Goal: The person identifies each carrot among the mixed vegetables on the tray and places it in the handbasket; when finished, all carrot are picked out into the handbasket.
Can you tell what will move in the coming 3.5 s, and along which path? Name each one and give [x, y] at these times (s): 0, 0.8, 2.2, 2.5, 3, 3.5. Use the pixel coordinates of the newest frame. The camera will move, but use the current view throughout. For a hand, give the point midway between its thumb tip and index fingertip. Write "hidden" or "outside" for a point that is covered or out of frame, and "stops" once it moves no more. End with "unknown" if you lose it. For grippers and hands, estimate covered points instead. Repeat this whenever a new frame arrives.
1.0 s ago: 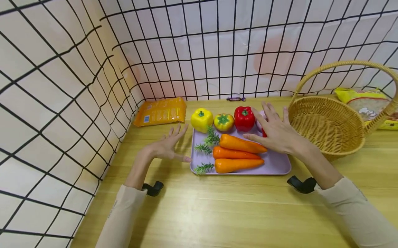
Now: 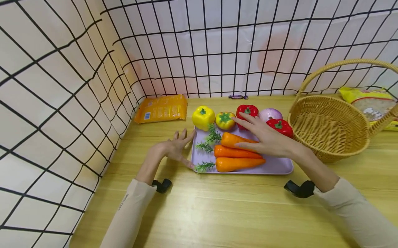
orange carrot with green top: [239, 142] [240, 142] [251, 127] [273, 115] [309, 111] [327, 113]
right hand: [236, 132] [233, 140] [247, 125] [269, 114] [304, 106] [319, 105]

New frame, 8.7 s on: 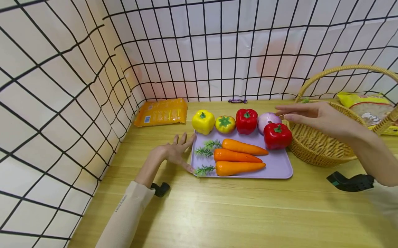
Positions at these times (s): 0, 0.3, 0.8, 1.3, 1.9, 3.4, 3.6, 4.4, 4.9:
orange carrot with green top: [243, 147] [243, 147] [243, 147] [239, 146] [240, 146] [243, 139] [246, 135] [300, 123] [326, 123]
right hand: [284, 115] [259, 127] [234, 143] [231, 142] [232, 144] [236, 134] [239, 130] [293, 116] [318, 111]

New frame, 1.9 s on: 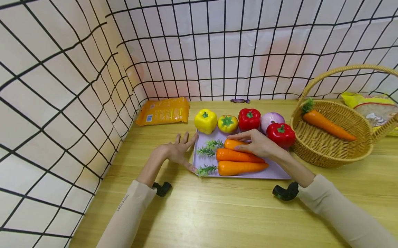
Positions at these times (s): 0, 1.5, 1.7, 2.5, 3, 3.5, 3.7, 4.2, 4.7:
orange carrot with green top: [243, 146] [246, 139] [249, 135] [304, 123] [330, 123] [341, 122] [343, 120] [342, 119] [328, 124]
right hand: [234, 144] [238, 134] [242, 130] [297, 116] [322, 111] [333, 109] [337, 106] [334, 106] [318, 116]

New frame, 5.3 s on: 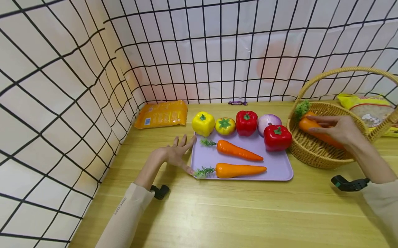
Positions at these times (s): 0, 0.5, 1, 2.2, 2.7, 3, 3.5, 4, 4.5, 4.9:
right hand: [308, 122] [308, 125] [307, 127] [309, 126] [310, 119] [305, 114] [264, 125] [235, 144] [231, 146] [229, 145]

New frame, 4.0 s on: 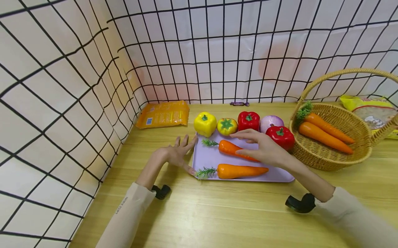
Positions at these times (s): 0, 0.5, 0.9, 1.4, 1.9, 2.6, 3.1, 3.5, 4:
dark orange carrot with green top: [239, 152] [239, 151] [239, 151] [238, 152] [238, 152] [257, 140] [304, 133] [326, 136] [325, 135]
right hand: [237, 145] [233, 147] [231, 146] [229, 147] [230, 147] [252, 135] [300, 128] [320, 130] [319, 128]

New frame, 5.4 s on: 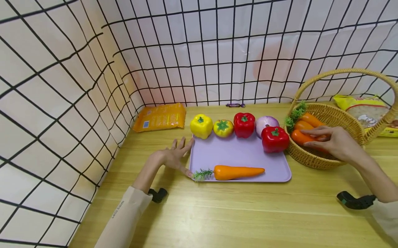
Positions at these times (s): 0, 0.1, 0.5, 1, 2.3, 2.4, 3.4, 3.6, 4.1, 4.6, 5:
orange carrot with green top: [236, 172] [236, 172] [236, 172] [236, 172] [236, 172] [236, 172] [236, 172] [236, 172] [236, 172] [243, 164] [279, 141]
right hand: [306, 138] [307, 139] [305, 138] [306, 137] [299, 126] [289, 128] [226, 168] [225, 169] [226, 171] [235, 162] [274, 139]

